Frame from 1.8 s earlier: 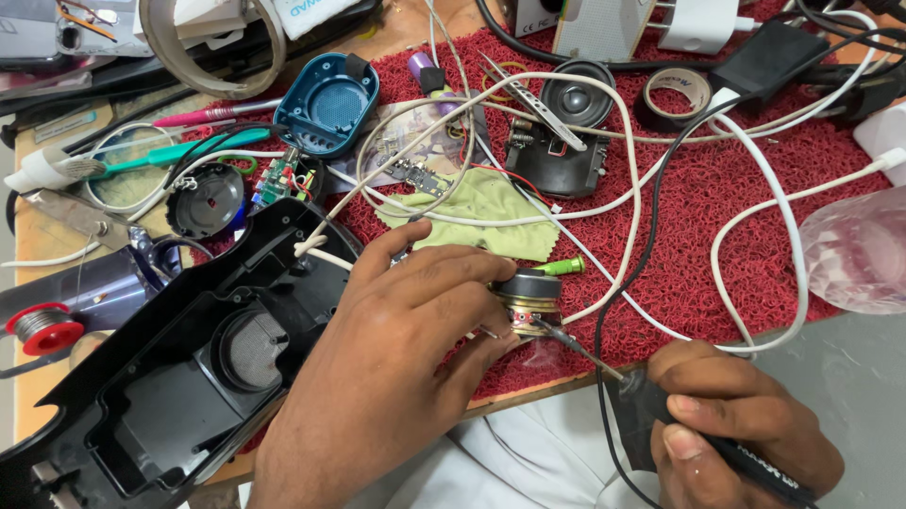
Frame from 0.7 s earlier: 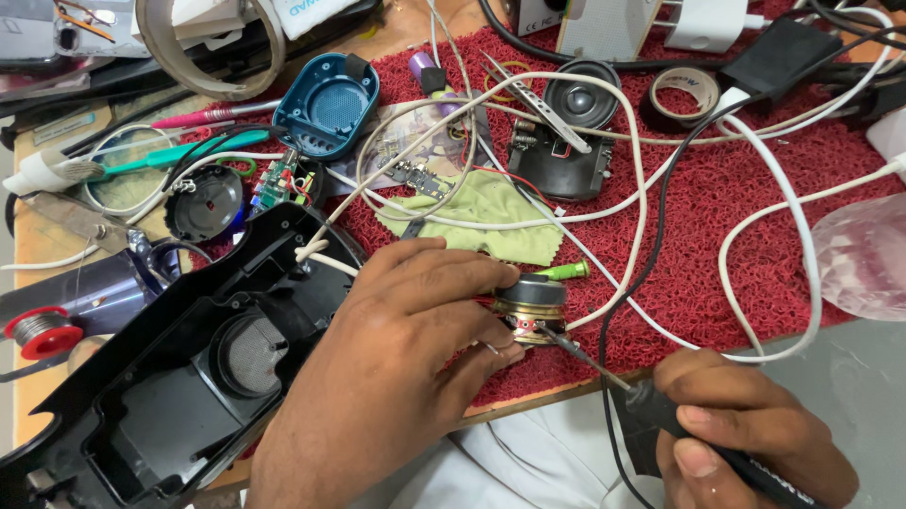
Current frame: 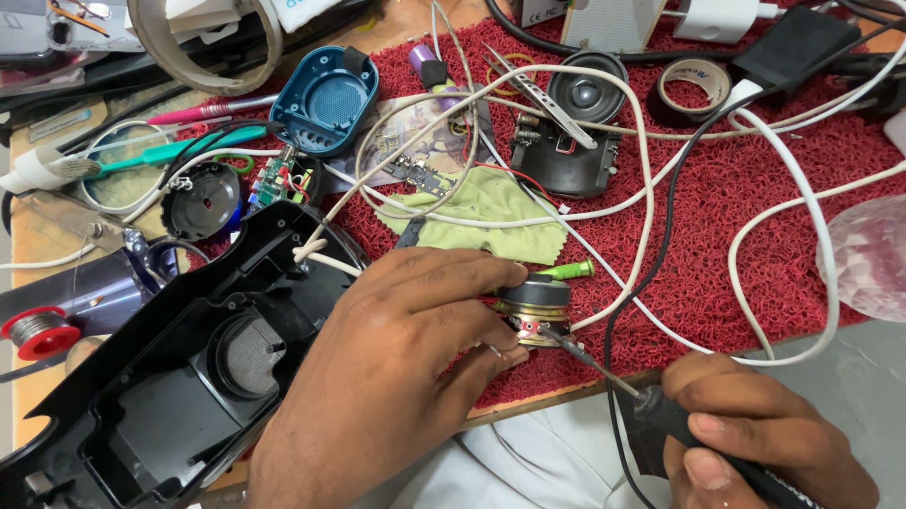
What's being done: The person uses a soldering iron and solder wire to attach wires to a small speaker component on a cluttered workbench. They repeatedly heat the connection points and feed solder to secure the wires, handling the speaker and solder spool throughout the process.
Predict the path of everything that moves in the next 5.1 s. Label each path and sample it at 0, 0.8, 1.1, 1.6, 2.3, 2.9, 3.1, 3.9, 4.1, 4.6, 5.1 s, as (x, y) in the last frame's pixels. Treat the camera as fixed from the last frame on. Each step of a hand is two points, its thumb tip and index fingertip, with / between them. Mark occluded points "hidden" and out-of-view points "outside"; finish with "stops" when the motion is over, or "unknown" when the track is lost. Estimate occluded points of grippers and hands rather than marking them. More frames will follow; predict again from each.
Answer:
black soldering iron: (675, 420) (677, 419) (680, 426) (672, 418) (674, 418) (667, 415) (667, 412) (662, 429) (664, 429) (664, 428) (657, 427)
small black circuit board: (419, 175) (419, 175) (419, 175) (419, 175) (419, 175) (419, 175) (419, 175) (419, 175) (423, 185) (447, 218) (501, 290)
left hand: (500, 367)/(504, 344) (502, 367)/(503, 344) (502, 365)/(502, 343) (509, 360)/(516, 332) (513, 358)/(522, 317) (514, 361)/(531, 251) (478, 371)/(489, 253) (323, 196)/(351, 143) (394, 191)/(453, 160) (393, 197)/(425, 182) (515, 326)/(498, 257)
right hand: (698, 450)/(710, 414) (699, 452)/(715, 414) (703, 463)/(718, 424) (690, 455)/(711, 418) (691, 451)/(714, 414) (688, 442)/(707, 410) (688, 440)/(707, 408) (680, 457)/(700, 426) (677, 452)/(700, 424) (667, 443)/(696, 419) (666, 445)/(692, 420)

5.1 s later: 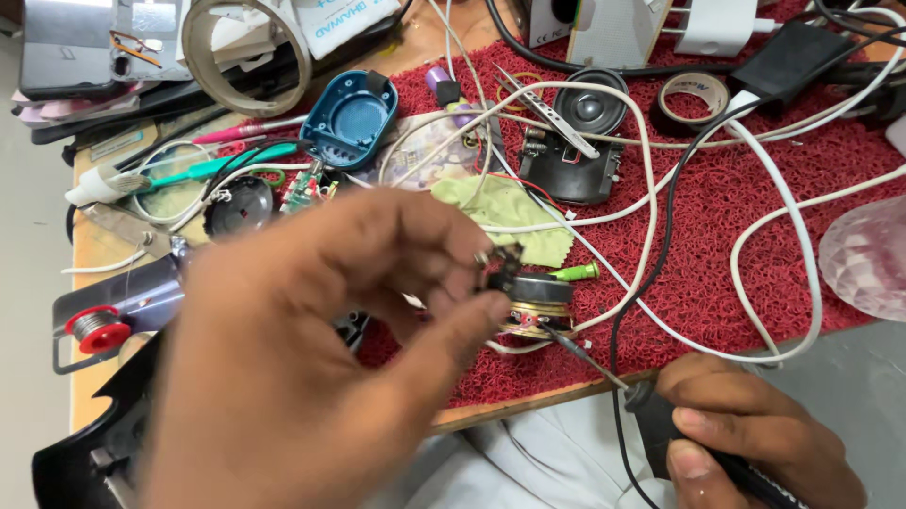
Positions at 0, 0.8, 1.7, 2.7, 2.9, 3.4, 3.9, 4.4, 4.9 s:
black soldering iron: (662, 416) (682, 430) (687, 429) stops
small black circuit board: (500, 269) (532, 322) (536, 332) (545, 328) (547, 327) (549, 326) (550, 325) stops
left hand: (515, 303)/(500, 243) (546, 330)/(523, 287) (550, 321)/(520, 311) (553, 322)/(527, 309) (555, 322)/(530, 308) (555, 324)/(534, 306) stops
right hand: (672, 434)/(696, 409) (699, 454)/(721, 427) (700, 458)/(722, 428) (700, 453)/(723, 427) stops

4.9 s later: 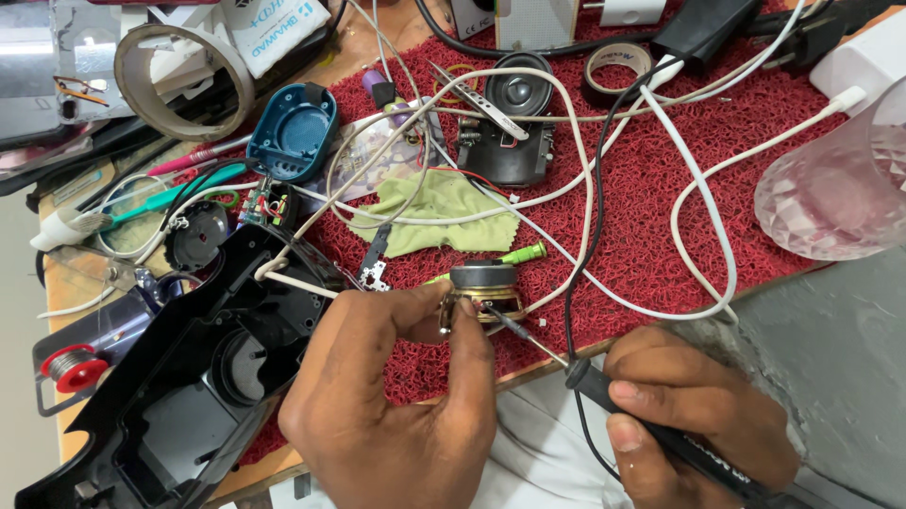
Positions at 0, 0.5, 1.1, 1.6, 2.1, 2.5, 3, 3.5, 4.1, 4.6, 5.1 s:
black soldering iron: (603, 389) (601, 389) (596, 393) (594, 391) (593, 393) (589, 393) (591, 389) (592, 386) (592, 384) (614, 404) (618, 402)
small black circuit board: (446, 312) (444, 314) (442, 316) (445, 312) (443, 313) (443, 312) (442, 312) (438, 312) (432, 308) (430, 324) (430, 322)
left hand: (461, 309)/(431, 291) (460, 307)/(430, 301) (460, 304)/(429, 297) (460, 307)/(431, 291) (458, 299)/(432, 291) (461, 297)/(432, 294) (458, 302)/(429, 299) (457, 301)/(428, 298) (448, 295)/(420, 295) (453, 307)/(420, 307) (450, 320)/(410, 312)
right hand: (617, 410)/(632, 382) (617, 413)/(633, 386) (603, 413)/(623, 399) (605, 411)/(623, 392) (602, 410)/(618, 397) (598, 407)/(618, 396) (602, 413)/(618, 394) (602, 409)/(618, 389) (609, 423)/(615, 378) (655, 411)/(652, 399) (657, 408)/(656, 390)

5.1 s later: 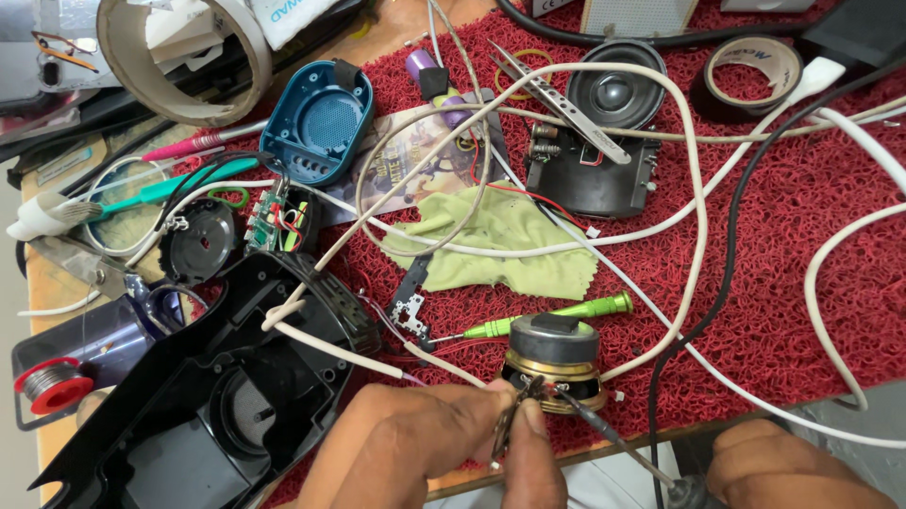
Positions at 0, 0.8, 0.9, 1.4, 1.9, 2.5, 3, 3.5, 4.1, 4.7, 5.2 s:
black soldering iron: (697, 496) (703, 502) (706, 503) (730, 499) (739, 498) (734, 491) (698, 488) (707, 488) (705, 491) (842, 473) (844, 448)
small black circuit board: (507, 424) (513, 424) (515, 428) (505, 434) (507, 435) (515, 436) (517, 436) (524, 437) (512, 438) (464, 430) (428, 425)
left hand: (528, 416)/(485, 413) (546, 400)/(511, 380) (563, 399)/(528, 358) (531, 372)/(493, 390) (525, 444)/(495, 416) (518, 426)/(523, 409) (546, 414)/(568, 411) (496, 451)/(514, 434) (518, 425)/(498, 426) (470, 499)/(463, 469) (448, 433)/(411, 395)
right hand: outside/(749, 490) outside/(754, 486) outside/(752, 484) outside/(788, 487) outside/(782, 505) (777, 507)/(776, 498) (769, 505)/(766, 499) (770, 508)/(765, 501) (771, 502)/(760, 494) outside/(771, 464) (807, 506)/(740, 423)

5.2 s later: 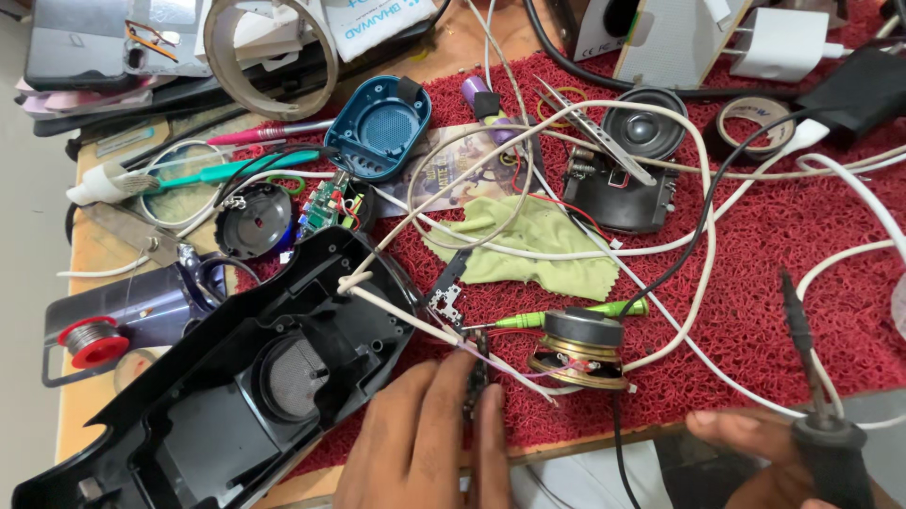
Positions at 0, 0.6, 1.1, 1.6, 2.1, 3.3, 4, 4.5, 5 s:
black soldering iron: (830, 452) (748, 352) (693, 329) (698, 328) (698, 332) (697, 378) (815, 360) (708, 314) (601, 339)
small brass-framed speaker: (580, 348) (587, 333) (574, 329) (574, 330) (576, 332) (580, 341) (594, 342) (613, 317) (550, 324)
knotted off-white cable with thin wire ends: (353, 283) (339, 269) (336, 269) (343, 274) (348, 279) (363, 280) (369, 262) (386, 244) (292, 285)
left hand: (489, 390)/(464, 351) (549, 381)/(526, 341) (525, 378)/(516, 340) (539, 372)/(522, 351) (552, 389)/(534, 368) (507, 432)/(521, 395) (485, 414)/(503, 376) (484, 421)/(498, 383) outside/(289, 488)
right hand: (793, 503)/(736, 426) (629, 401)/(699, 371) (576, 367)/(630, 354) (580, 366)/(633, 358) (584, 366)/(635, 358) (562, 415)/(612, 427) (642, 401)/(724, 416) (592, 396)/(654, 372) (493, 390)/(522, 370)

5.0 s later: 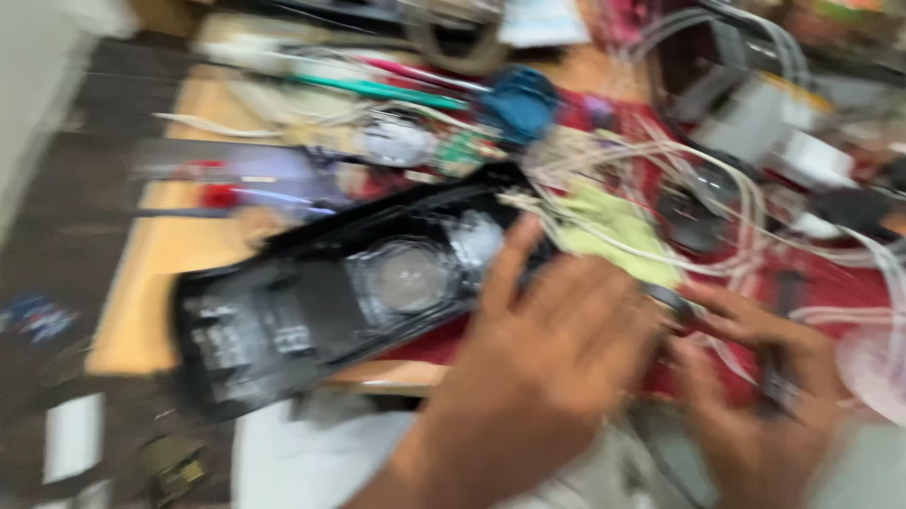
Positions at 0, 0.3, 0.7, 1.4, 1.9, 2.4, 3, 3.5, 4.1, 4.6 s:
black soldering iron: (780, 304) (840, 226) outside outside outside outside (886, 443) (886, 494) (813, 478) (837, 501)
small brass-framed speaker: (665, 311) (679, 336) stops
red spool of solder wire: (212, 185) (212, 185) (290, 198) (266, 282) (379, 372) (581, 356) (598, 333) (513, 283) (539, 301) (546, 313)
knotted off-white cable with thin wire ends: (524, 202) (555, 218) stops
left hand: (627, 350)/(650, 299) (180, 296)/(164, 261) (254, 230)/(235, 185) (263, 329)/(256, 246) (344, 415)/(331, 357) (614, 393)/(589, 313) (671, 306)/(685, 231) (616, 267)/(598, 197) (631, 281)/(608, 216) (626, 280)/(605, 215)
right hand: (649, 331)/(701, 315) (579, 307)/(611, 285) (763, 331)/(798, 314) outside outside outside outside outside/(897, 496) outside outside

